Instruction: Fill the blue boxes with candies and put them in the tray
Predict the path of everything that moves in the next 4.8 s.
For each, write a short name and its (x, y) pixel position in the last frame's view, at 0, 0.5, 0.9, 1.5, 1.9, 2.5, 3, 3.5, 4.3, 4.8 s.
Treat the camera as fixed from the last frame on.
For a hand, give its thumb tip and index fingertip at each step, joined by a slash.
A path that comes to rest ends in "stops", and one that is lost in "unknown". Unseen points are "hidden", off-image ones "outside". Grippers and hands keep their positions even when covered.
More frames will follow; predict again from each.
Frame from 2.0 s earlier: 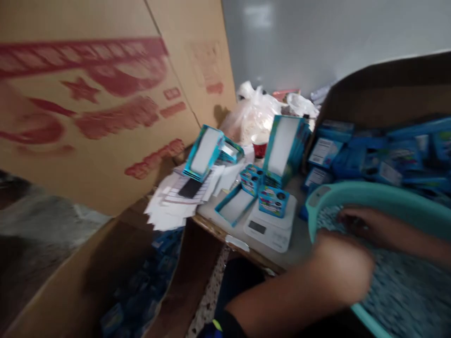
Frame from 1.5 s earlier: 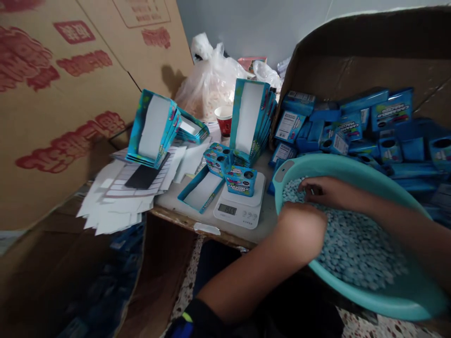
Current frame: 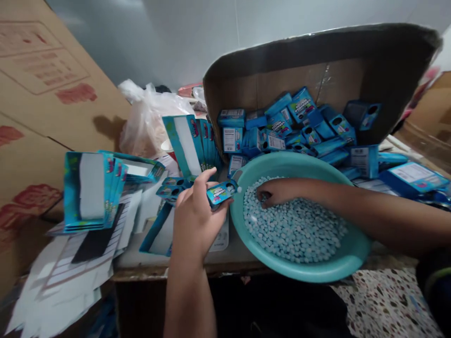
blue candy box: (221, 194) (202, 204) (197, 206) (201, 208) (201, 208) (204, 212) (181, 217) (169, 206) stops
blue candy box: hidden hidden hidden hidden hidden hidden hidden hidden (265, 140) (285, 189)
left hand: (225, 202)/(211, 173) (217, 206)/(197, 184) (202, 208)/(183, 186) (131, 244)/(120, 248) (141, 239)/(137, 241) (160, 244)/(157, 232) (159, 244)/(164, 237) (156, 242)/(157, 234) (143, 242)/(132, 241) (269, 215)/(234, 168)
right hand: (264, 208)/(262, 204) (264, 209)/(262, 205) (265, 213)/(263, 207) (271, 214)/(268, 211) (268, 216)/(266, 212) (198, 214)/(173, 192) (167, 219)/(158, 212) (189, 173)/(188, 174) (267, 158)/(254, 134) (297, 216)/(269, 149)

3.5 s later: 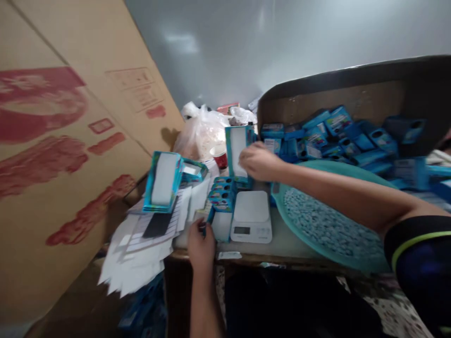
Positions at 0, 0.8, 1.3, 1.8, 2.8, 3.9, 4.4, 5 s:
blue candy box: hidden (302, 146) (345, 173) (300, 168) (301, 168) (307, 180) stops
left hand: (207, 224)/(205, 219) (200, 221)/(189, 220) (327, 197)/(290, 161) (316, 176)/(298, 168) (315, 175)/(297, 163) (314, 188)/(303, 174) stops
right hand: (242, 167)/(238, 169) (304, 162)/(292, 141) (356, 197)/(333, 141) (310, 195)/(305, 195) unknown

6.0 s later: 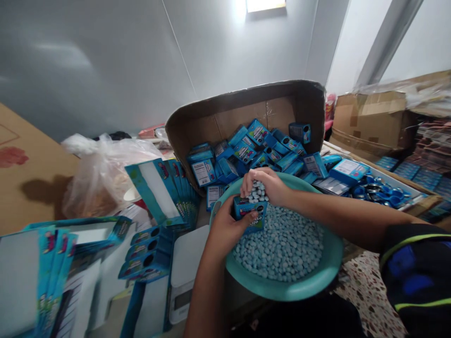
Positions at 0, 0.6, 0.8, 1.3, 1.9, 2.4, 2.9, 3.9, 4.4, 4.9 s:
blue candy box: (249, 213) (247, 207) (245, 206) (246, 205) (245, 206) (246, 207) (240, 205) (226, 200) (228, 201) (232, 201)
handful of light blue candies: (257, 192) (256, 188) (257, 187) (253, 183) (255, 180) (247, 185) (252, 194) hidden hidden hidden
right hand: (247, 171)/(250, 192) (243, 166)/(249, 183) (244, 167)/(251, 184) (249, 168)/(248, 185) (254, 153)/(242, 181) (243, 182)/(238, 173) (245, 174)/(236, 183) unknown

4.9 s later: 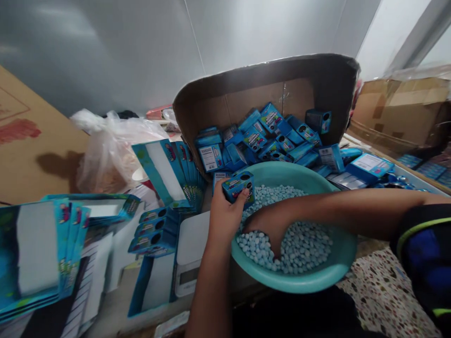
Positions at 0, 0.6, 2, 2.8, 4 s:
blue candy box: (238, 188) (241, 189) (248, 191) (241, 193) (201, 194)
handful of light blue candies: (255, 241) (269, 188) (255, 179) hidden hidden
left hand: (246, 188)/(233, 181) (251, 194)/(240, 184) (257, 195)/(245, 182) (250, 195)/(239, 184) (211, 199)/(185, 189)
right hand: (281, 262)/(247, 249) (271, 211)/(262, 202) (247, 163)/(243, 174) (247, 176)/(244, 181) (253, 211)/(246, 210)

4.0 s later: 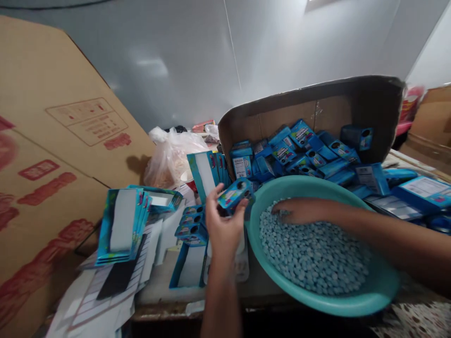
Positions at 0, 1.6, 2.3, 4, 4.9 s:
blue candy box: (234, 195) (223, 228) stops
left hand: (243, 200)/(223, 189) (182, 237)/(182, 228) (182, 234)/(185, 224) (180, 235)/(186, 229) (177, 238)/(178, 233)
right hand: (279, 218)/(272, 216) (279, 227)/(281, 229) (248, 212)/(251, 213) unknown

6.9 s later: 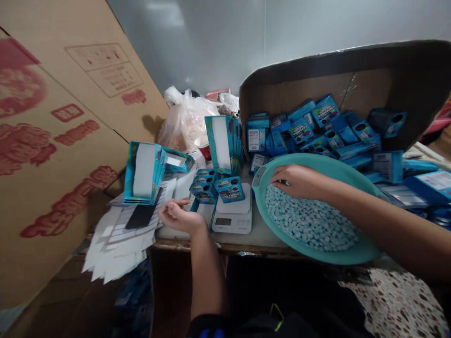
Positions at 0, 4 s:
left hand: (171, 205)/(173, 207) (280, 162)/(273, 153)
right hand: (273, 182)/(270, 188) (287, 180)/(284, 179)

